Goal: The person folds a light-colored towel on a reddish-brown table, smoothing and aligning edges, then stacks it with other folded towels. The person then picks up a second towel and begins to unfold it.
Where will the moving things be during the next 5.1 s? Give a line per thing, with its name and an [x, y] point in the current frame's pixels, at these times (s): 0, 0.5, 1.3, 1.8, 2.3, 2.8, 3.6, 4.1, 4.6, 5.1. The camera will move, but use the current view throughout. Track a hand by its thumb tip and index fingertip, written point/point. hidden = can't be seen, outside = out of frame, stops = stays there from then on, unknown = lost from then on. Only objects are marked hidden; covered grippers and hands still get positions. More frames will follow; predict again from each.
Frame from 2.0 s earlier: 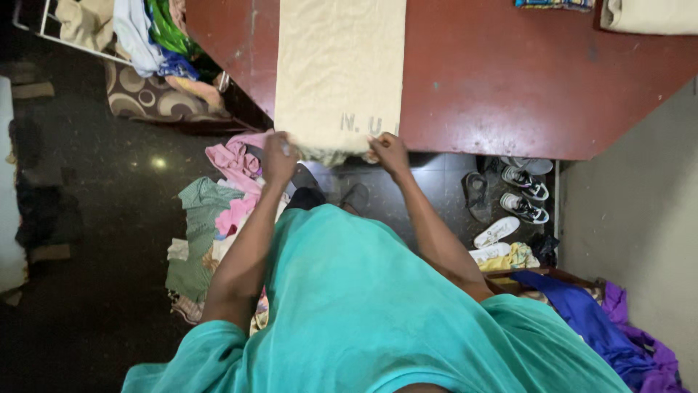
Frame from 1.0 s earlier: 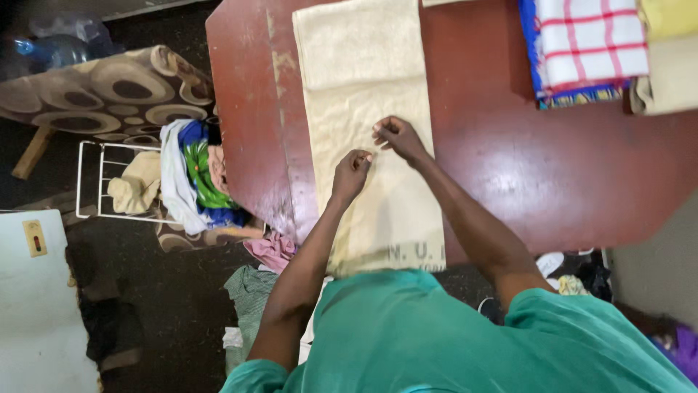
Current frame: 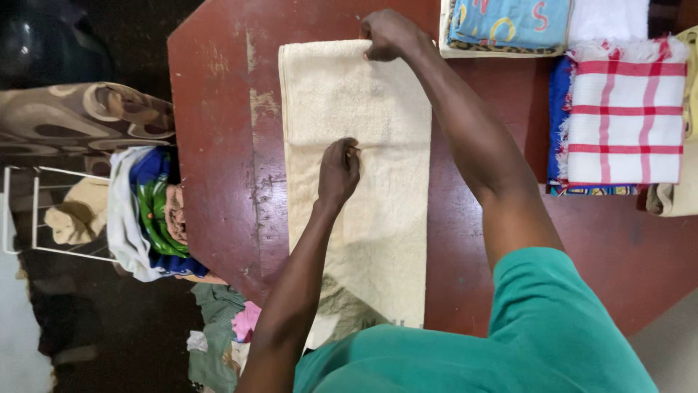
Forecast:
cream towel with printed letters: [358, 186] [361, 204] [357, 207] [366, 205] [364, 204] [373, 215] [371, 206] [369, 186] [363, 190] [361, 199]
left hand: [357, 151]/[355, 141] [338, 143]/[342, 138] [309, 176]/[304, 172] [328, 177]/[314, 154] [370, 170]/[362, 144] [357, 182]/[340, 158] [371, 230]/[375, 221] [366, 192]/[362, 177] [343, 155]/[346, 146] [298, 169]/[299, 161]
right hand: [366, 56]/[369, 38] [377, 142]/[374, 129] [381, 218]/[372, 212] [415, 198]/[425, 183] [372, 161]/[376, 137] [415, 155]/[431, 137] [386, 141]/[375, 127] [378, 108]/[376, 93] [387, 130]/[376, 115] [375, 232]/[371, 220]

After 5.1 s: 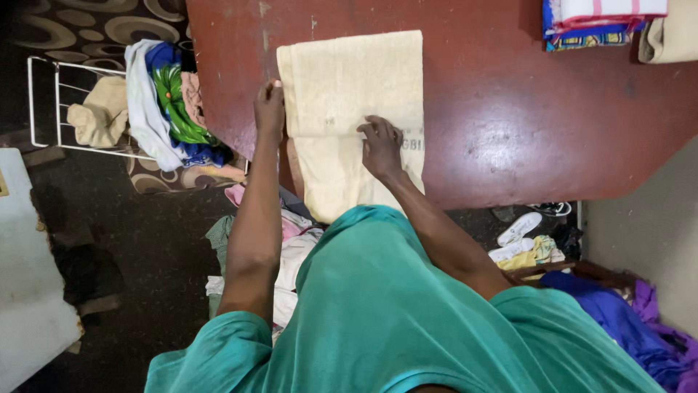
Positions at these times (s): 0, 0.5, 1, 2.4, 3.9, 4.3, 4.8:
cream towel with printed letters: [352, 120] [354, 126] [354, 124] [341, 80] [363, 117] [369, 120] [381, 136]
left hand: [279, 83]/[280, 77] [350, 147]/[353, 121] [356, 143]/[357, 123] [350, 122]/[341, 94] [339, 166]/[335, 144] [327, 150]/[311, 141] [330, 161]/[321, 155]
right hand: [367, 143]/[360, 128] [410, 125]/[420, 120] [413, 119]/[424, 109] unknown

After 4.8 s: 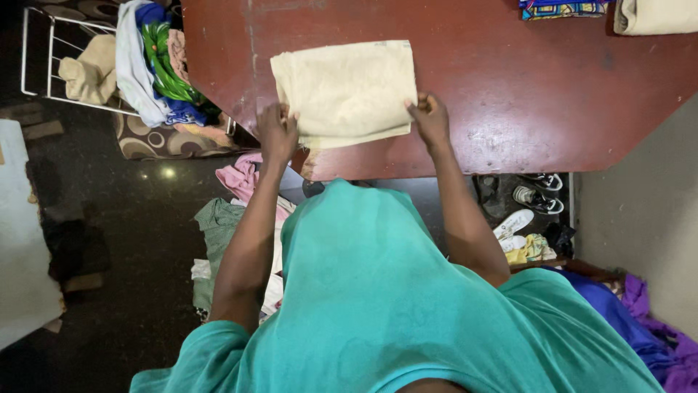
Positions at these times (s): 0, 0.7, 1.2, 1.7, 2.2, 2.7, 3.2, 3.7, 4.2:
cream towel with printed letters: [346, 93] [342, 96] [341, 93] [336, 92] [348, 113] [348, 122] [383, 180] [463, 245] [566, 277]
left hand: [295, 116]/[286, 109] [329, 143]/[314, 121] [342, 85]/[334, 57] [334, 89]/[313, 64] [299, 130]/[278, 128] [314, 136]/[293, 142] [348, 179]/[348, 173] [432, 237]/[432, 223] [525, 267]/[516, 250]
right hand: [407, 106]/[412, 104] [386, 113]/[399, 84] [353, 84]/[357, 58] [367, 80]/[400, 57] [403, 116]/[419, 102] [394, 121]/[408, 125] [426, 196]/[420, 190] [504, 277]/[492, 265] [614, 322]/[598, 304]

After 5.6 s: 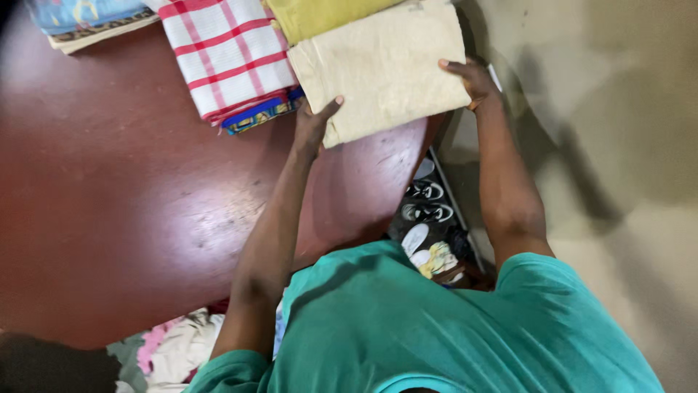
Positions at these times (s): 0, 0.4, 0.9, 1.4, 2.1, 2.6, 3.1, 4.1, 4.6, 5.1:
cream towel with printed letters: [378, 72] [362, 64] [356, 79] [338, 81] [325, 84] stops
left hand: [339, 103]/[331, 89] [334, 90]/[316, 84] [321, 92]/[305, 92] [302, 104]/[274, 97] [298, 109]/[279, 90] [225, 252]/[228, 245] [184, 319]/[185, 312] [108, 332]/[117, 328] [65, 358]/[69, 353] [50, 383]/[56, 376]
right hand: [441, 68]/[434, 61] [415, 57]/[422, 50] [408, 59]/[424, 52] [380, 58]/[398, 33] [317, 79]/[328, 49] [228, 234]/[227, 218] [187, 293]/[188, 285] [74, 342]/[81, 338] [27, 365]/[35, 359] outside

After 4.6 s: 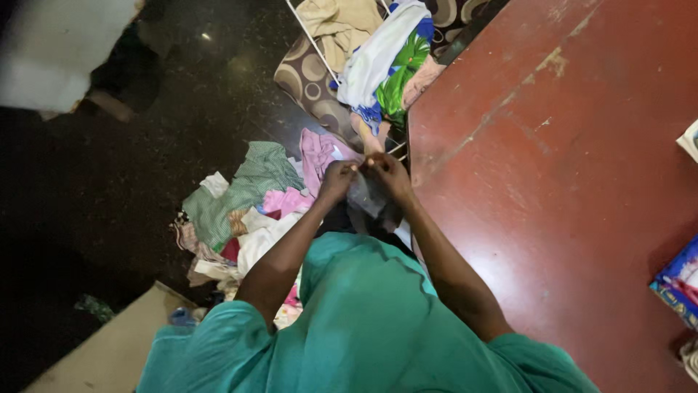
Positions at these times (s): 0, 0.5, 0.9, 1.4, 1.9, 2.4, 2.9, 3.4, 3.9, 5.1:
stained cream towel: [338, 24] [338, 30] [339, 35] [326, 52] [335, 69] [336, 119] [390, 161] [448, 249] [453, 271] [444, 285]
left hand: [355, 167]/[353, 164] [326, 159]/[328, 157] [326, 146]/[327, 143] [304, 90]/[331, 91] [323, 84]/[339, 77] [305, 168]/[318, 149] [365, 130]/[390, 125] [456, 229]/[458, 222] [490, 291]/[490, 285] [466, 298]/[468, 292]
right hand: [372, 161]/[371, 160] [318, 63]/[319, 48] [315, 27]/[317, 17] [350, 68]/[336, 57] [372, 122]/[348, 124] [361, 95]/[321, 94] [435, 211]/[398, 191] [480, 308]/[484, 289] [485, 305]/[483, 297] [493, 329]/[489, 310]

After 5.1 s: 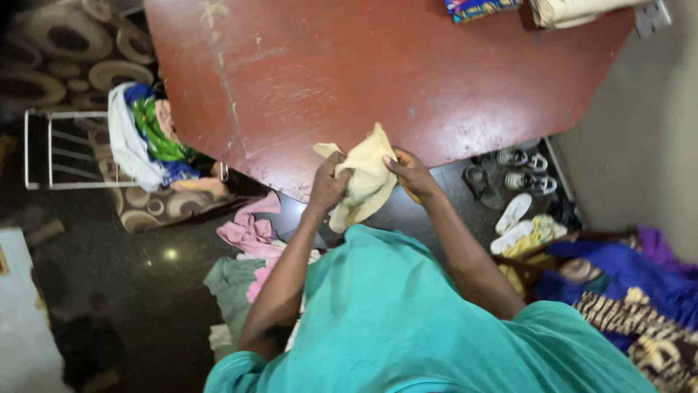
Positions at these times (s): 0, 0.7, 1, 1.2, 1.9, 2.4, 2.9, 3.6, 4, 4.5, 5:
stained cream towel: [365, 177] [376, 177] [388, 172] [397, 174] [389, 169] [377, 144] [367, 82] [328, 9] outside [311, 13] [308, 14]
left hand: [351, 171]/[351, 166] [342, 194]/[339, 181] [329, 204]/[324, 193] [336, 208]/[330, 197] [302, 177]/[301, 170] [284, 161]/[285, 151] [255, 55]/[255, 49] outside outside outside outside
right hand: [384, 160]/[374, 153] [403, 163]/[406, 157] [443, 138]/[444, 132] [461, 142]/[462, 135] [482, 110]/[484, 103] [473, 91]/[469, 81] outside outside outside outside outside

